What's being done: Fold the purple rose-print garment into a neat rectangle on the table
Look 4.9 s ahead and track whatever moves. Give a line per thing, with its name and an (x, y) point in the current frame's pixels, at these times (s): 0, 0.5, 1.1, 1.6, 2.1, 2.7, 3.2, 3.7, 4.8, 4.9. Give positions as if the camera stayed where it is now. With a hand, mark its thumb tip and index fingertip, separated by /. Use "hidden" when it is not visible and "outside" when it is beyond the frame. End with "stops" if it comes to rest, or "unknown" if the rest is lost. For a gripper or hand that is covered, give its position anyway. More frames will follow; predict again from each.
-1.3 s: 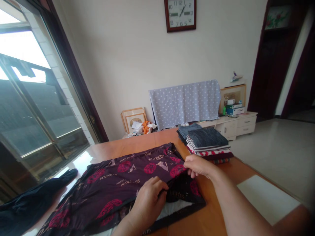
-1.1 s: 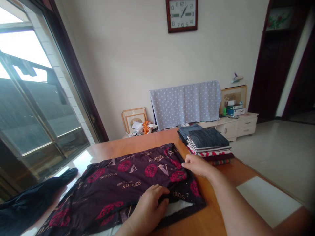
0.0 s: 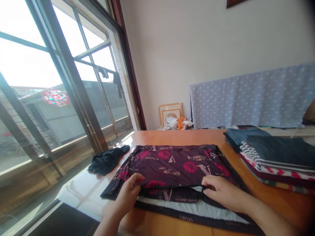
purple rose-print garment: (171, 176) (172, 177) (171, 179) (170, 179) (165, 181) (165, 180) (163, 183) (160, 185) (163, 182) (162, 180)
left hand: (138, 189)/(144, 182) (136, 184)/(139, 180) (137, 188)/(135, 199) (133, 189)/(131, 198) (113, 178)/(112, 184) (107, 180)/(107, 181) (108, 176)/(109, 178) (109, 181)/(111, 178) (128, 194)/(126, 201) (130, 192)/(127, 200)
right hand: (208, 193)/(208, 195) (204, 187)/(202, 188) (206, 204)/(216, 213) (206, 211)/(207, 213) (178, 199)/(185, 206) (177, 202)/(180, 206) (175, 204)/(178, 205) (178, 199)/(178, 201) (208, 214)/(216, 218) (207, 212)/(215, 216)

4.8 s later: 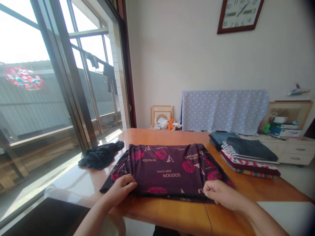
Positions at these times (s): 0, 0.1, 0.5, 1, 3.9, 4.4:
left hand: (136, 182)/(134, 189) (138, 180)/(134, 188) (144, 175)/(142, 167) (147, 182)/(145, 169) (131, 152)/(130, 153) (127, 151)/(126, 154)
right hand: (203, 192)/(208, 195) (203, 190)/(208, 194) (200, 172)/(200, 165) (210, 185)/(211, 178) (156, 160)/(158, 155) (155, 160)/(158, 155)

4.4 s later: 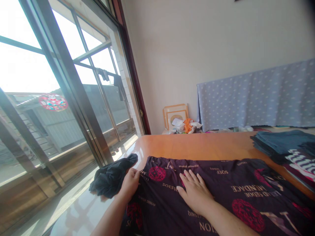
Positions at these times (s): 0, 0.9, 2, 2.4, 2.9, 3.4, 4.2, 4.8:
purple rose-print garment: (207, 200) (208, 199) (206, 208) (206, 206) (207, 203) (204, 194) (208, 195) (211, 200)

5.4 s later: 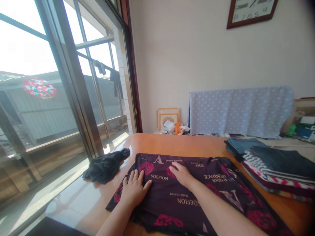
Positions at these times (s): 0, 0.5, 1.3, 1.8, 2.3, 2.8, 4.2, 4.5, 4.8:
purple rose-print garment: (182, 190) (177, 191) (174, 192) (178, 192) (185, 183) (187, 170) (195, 167) (192, 171) (188, 179)
left hand: (151, 181)/(143, 171) (144, 184)/(140, 173) (160, 177)/(156, 170) outside/(259, 228) (255, 216)/(251, 219) (213, 158)/(213, 159) (231, 165)/(228, 161) (232, 168)/(227, 162) (224, 169)/(221, 168)
right hand: (171, 167)/(171, 163) (189, 190)/(187, 182) (275, 214)/(262, 204) (283, 222)/(266, 210) (274, 215)/(265, 215) (244, 186)/(242, 183) (252, 200)/(242, 194) (253, 197)/(249, 199) (249, 184)/(247, 185)

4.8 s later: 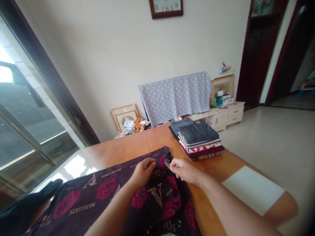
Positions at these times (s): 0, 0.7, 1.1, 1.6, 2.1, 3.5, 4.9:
purple rose-print garment: (112, 200) outside outside outside outside outside outside
left hand: (156, 163)/(157, 162) (150, 230)/(151, 234) outside outside outside (162, 210)/(158, 197) outside
right hand: (173, 170)/(172, 171) (180, 207)/(175, 206) (182, 214)/(167, 201) (178, 202)/(177, 207) (188, 218)/(183, 215) (180, 216)/(181, 223) (175, 230)/(169, 230)

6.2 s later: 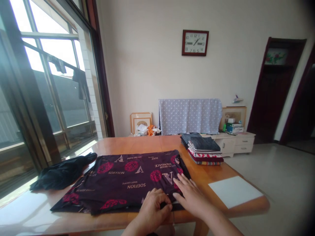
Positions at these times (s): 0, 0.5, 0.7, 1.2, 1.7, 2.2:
purple rose-print garment: (132, 180) (131, 188) stops
left hand: (170, 208)/(172, 210) (142, 196)/(138, 184) (140, 200)/(135, 186) unknown
right hand: (176, 193)/(173, 181) (179, 200)/(176, 186) (179, 200)/(176, 186) stops

